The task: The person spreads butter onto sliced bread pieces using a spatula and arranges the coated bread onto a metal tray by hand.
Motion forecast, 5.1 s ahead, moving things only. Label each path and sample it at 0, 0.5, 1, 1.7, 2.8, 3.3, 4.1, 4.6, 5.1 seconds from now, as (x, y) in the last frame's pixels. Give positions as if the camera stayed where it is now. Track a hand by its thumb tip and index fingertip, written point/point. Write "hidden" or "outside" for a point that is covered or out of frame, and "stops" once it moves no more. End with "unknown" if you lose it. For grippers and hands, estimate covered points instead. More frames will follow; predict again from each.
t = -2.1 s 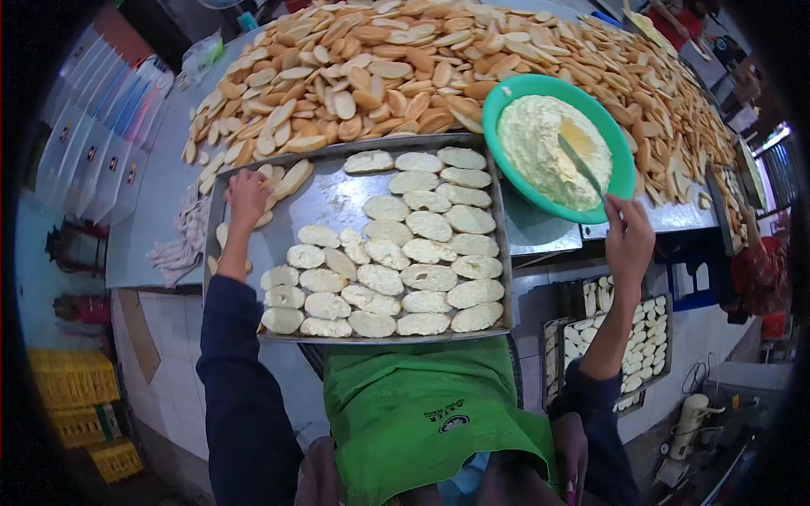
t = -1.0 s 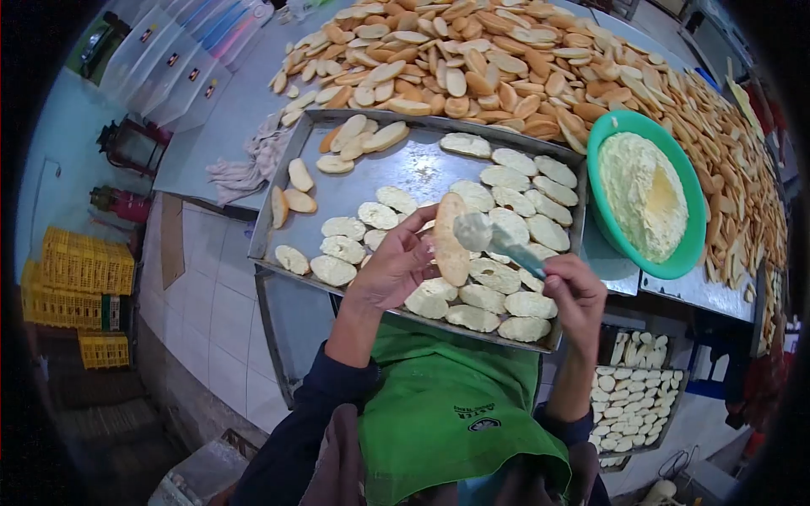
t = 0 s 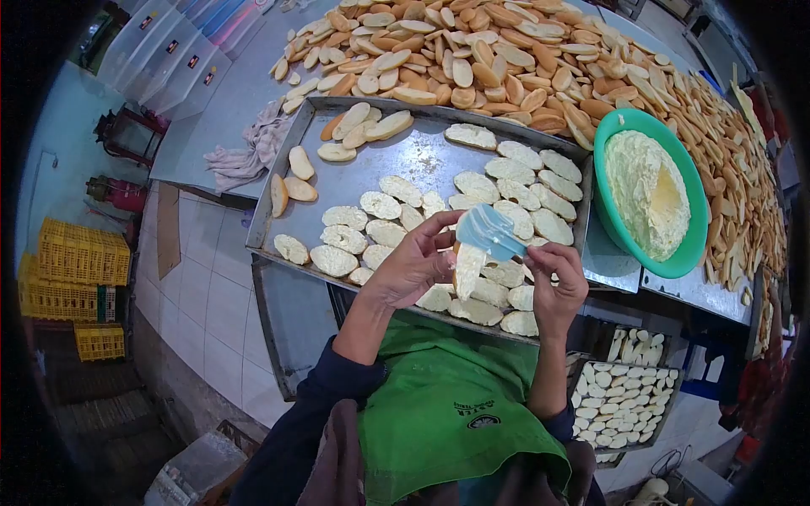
light blue spatula: (495, 237) (535, 224) (505, 230) (494, 246) (567, 248) (574, 247) (513, 221) (481, 240) (505, 254)
oval bread slice: (468, 263) (463, 241) (463, 232) (418, 201) (437, 181) stops
long oval bread slice: (389, 125) (389, 125) (389, 125) (389, 125) (389, 125) (391, 120) (392, 172) (448, 220) (414, 204)
left hand: (452, 254)/(466, 213) (441, 250)/(457, 197) (446, 241)/(441, 185) (416, 215)/(390, 162) (437, 165)/(441, 155) (407, 128)/(399, 117) (380, 159)/(387, 149) (432, 225)/(443, 188) (407, 222)/(402, 165)
right hand: (529, 261)/(532, 252) (542, 262)/(534, 254) (528, 265)/(517, 263) (523, 271)/(515, 269) (583, 281)/(574, 278) (588, 281)/(578, 278) (538, 262)/(535, 257) (520, 265)/(522, 250) (538, 280)/(539, 265)

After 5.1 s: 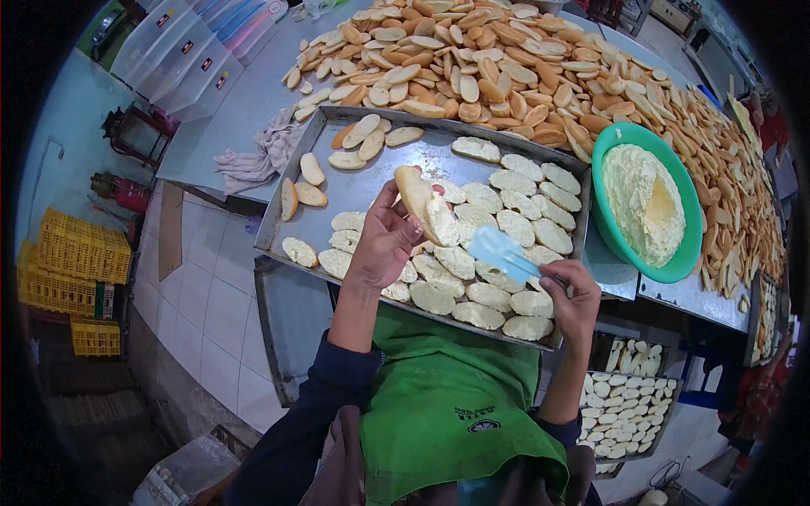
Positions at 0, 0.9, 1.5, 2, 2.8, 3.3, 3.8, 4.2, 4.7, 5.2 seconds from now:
light blue spatula: (509, 257) (492, 228) (523, 248) (574, 247) (570, 244) (574, 246) (674, 223) (663, 211) (645, 245) (513, 254)
long oval bread slice: (427, 206) (457, 283) (458, 261) (464, 228) (449, 173) stops
oval bread slice: (371, 144) (371, 144) (371, 144) (371, 144) (371, 144) (371, 144) (378, 141) (384, 130) (443, 211) (485, 243)
left hand: (421, 220)/(416, 170) (441, 274)/(466, 230) (438, 248)/(465, 215) (453, 213)/(461, 198) (449, 165)/(457, 165) (422, 118)/(424, 117) (378, 152)/(372, 133) (377, 134)/(374, 122) (428, 208)/(441, 186) (468, 240)/(483, 212)
right hand: (540, 282)/(541, 267) (530, 265)/(536, 253) (550, 285)/(557, 273) (581, 293)/(590, 283) (579, 285)/(586, 275) (581, 288)/(588, 278) (678, 275)/(682, 264) (681, 217)/(682, 220) (671, 270)/(663, 274) (537, 287)/(542, 277)

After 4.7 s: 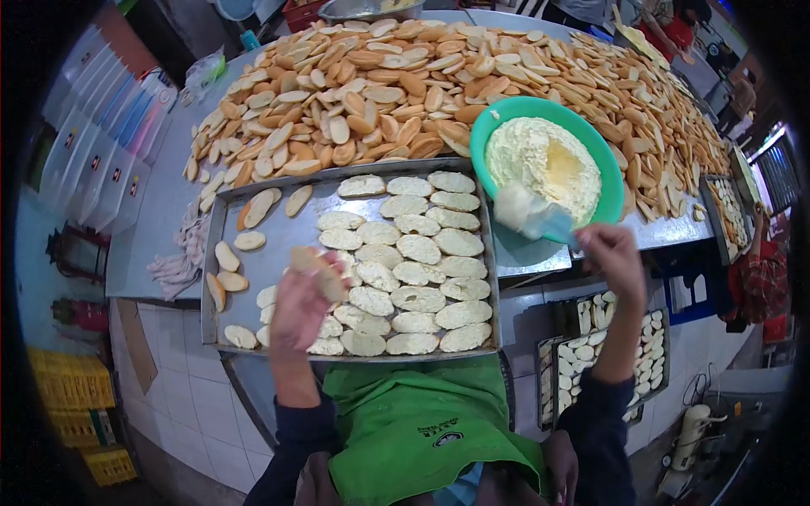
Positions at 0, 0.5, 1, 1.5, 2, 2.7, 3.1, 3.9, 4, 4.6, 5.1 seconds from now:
light blue spatula: (544, 220) (402, 286) (411, 306) (413, 278) (472, 248) (488, 244) (481, 242) (485, 244) (483, 243) (397, 262) (379, 278)
oval bread slice: (318, 273) (362, 289) (337, 271) (388, 316) (354, 278) (352, 197) (361, 206) (368, 208) stops
small oval bread slice: (299, 200) (299, 200) (299, 200) (299, 200) (299, 200) (299, 200) (299, 200) (299, 197) (299, 196) (321, 250) (321, 280)
left hand: (304, 275)/(314, 249) (341, 295)/(355, 260) (325, 283)/(322, 241) (372, 316)/(378, 277) (345, 296)/(344, 231) (358, 209)/(339, 186) (347, 220)/(339, 211) (318, 197)/(311, 193) (304, 195)/(293, 184) (303, 245)/(310, 231) (314, 296)/(310, 258)
right hand: (581, 234)/(575, 239) (437, 308)/(437, 297) (451, 315)/(450, 304) (447, 297)/(450, 289) (477, 287)/(481, 276) (492, 284)/(497, 273) (487, 285)/(493, 274) (489, 286)/(494, 275) (487, 286)/(493, 275) (427, 295)/(423, 289) (414, 294)/(412, 283)

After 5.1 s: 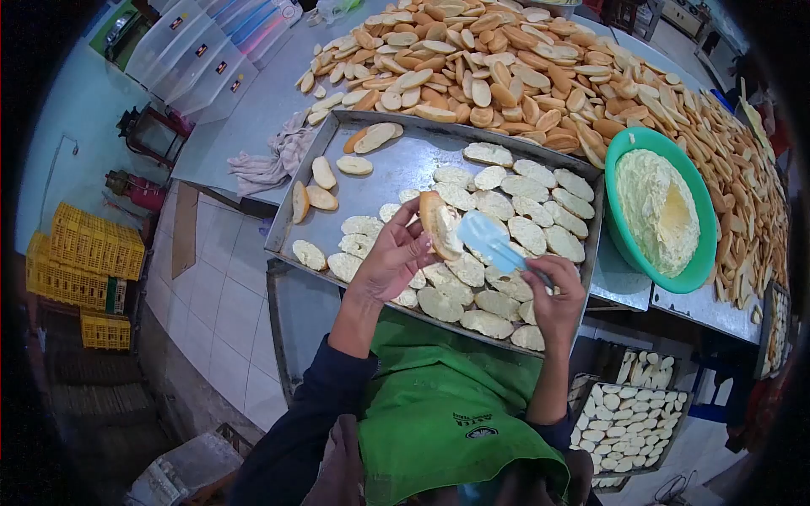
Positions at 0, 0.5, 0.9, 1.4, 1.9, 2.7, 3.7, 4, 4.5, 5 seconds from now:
light blue spatula: (496, 245) (490, 259) (549, 250) (596, 264) (589, 258) hidden (700, 225) (608, 245) (515, 256) (528, 279)
small oval bread slice: (439, 225) (468, 254) (472, 214) (463, 154) (471, 162) stops
long pale bread slice: (375, 138) (375, 138) (375, 138) (375, 138) (375, 138) (375, 138) (385, 132) (411, 156) (502, 237) (485, 212)
left hand: (433, 238)/(436, 199) (450, 254)/(455, 218) (460, 219)/(462, 176) (456, 160)/(452, 136) (434, 146)/(435, 141) outside (373, 144)/(369, 133) (406, 156)/(417, 156) (482, 244)/(491, 220) (476, 225)/(468, 185)
right hand: (524, 275)/(528, 263) (527, 285)/(532, 273) (557, 292)/(565, 280) (589, 305)/(597, 295) (584, 302)/(593, 292) unknown

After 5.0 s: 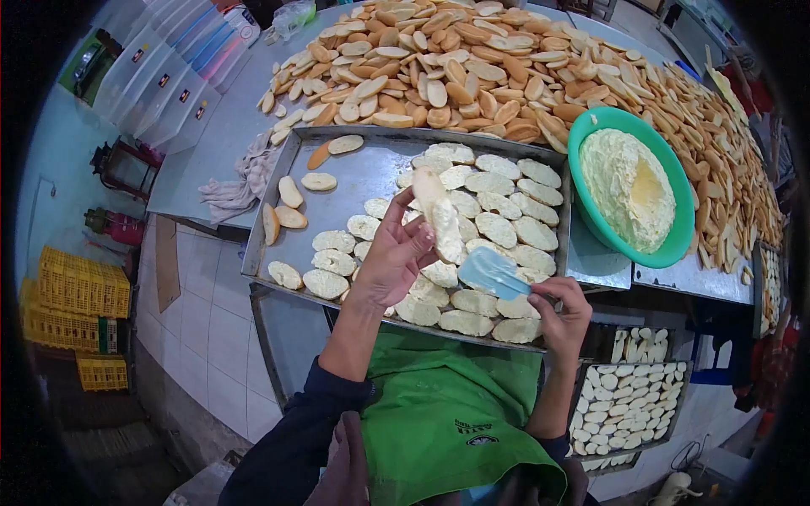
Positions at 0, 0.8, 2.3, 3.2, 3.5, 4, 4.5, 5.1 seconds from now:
light blue spatula: (497, 275) (481, 299) (511, 261) (545, 247) (547, 246) (543, 244) (475, 226) (495, 229)
long pale bread slice: (437, 215) (448, 230) (392, 181) (396, 145) stops
small oval bread slice: (346, 144) (346, 144) (346, 144) (346, 144) (346, 144) (340, 143) (412, 213) (426, 222)
left hand: (433, 229)/(424, 189) (431, 244)/(438, 194) (380, 188)/(382, 157) (396, 158)/(373, 147) (387, 153)/(372, 144) (344, 151)/(335, 142) (400, 211)/(419, 193) (420, 234)/(427, 185)
right hand: (528, 297)/(533, 285) (522, 306)/(518, 306) (540, 285)/(542, 281) (565, 283)/(566, 280) (569, 282)/(569, 278) (557, 281)/(563, 274) (499, 267)/(500, 252) (524, 269)/(527, 249)

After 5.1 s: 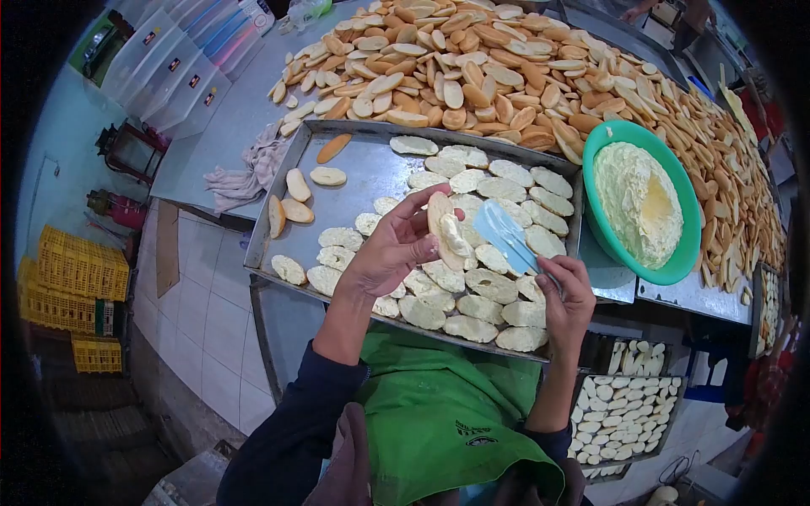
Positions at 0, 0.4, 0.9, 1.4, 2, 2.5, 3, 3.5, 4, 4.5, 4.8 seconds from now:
light blue spatula: (509, 238) (497, 263) (537, 237) (559, 239) (610, 243) (675, 215) (676, 220) (520, 248) (510, 257) (517, 244) (540, 259)
small oval bread slice: (447, 230) (468, 238) (454, 276) (395, 162) (407, 158) stops
pale oval bread slice: (328, 176) (328, 176) (328, 176) (328, 176) (328, 176) (339, 162) (363, 175) (490, 227) (483, 217) (502, 270) (482, 252)
left hand: (437, 240)/(444, 189) (454, 239)/(458, 195) (440, 282)/(466, 223) (394, 169)/(382, 151) (329, 168)/(339, 149) (330, 161)/(328, 160) (330, 181)/(336, 165) (459, 228)/(471, 202) (456, 227)/(454, 180) (485, 264)/(488, 225) (461, 253)/(477, 214)
right hand: (535, 280)/(540, 260) (528, 286)/(533, 273) (549, 278)/(556, 265) (565, 283)/(573, 271) (618, 288)/(620, 276) (692, 227)/(693, 227) (693, 238)/(687, 242) (552, 282)/(552, 271) (542, 290)/(549, 277) (545, 273)/(551, 263) (559, 291)/(555, 285)

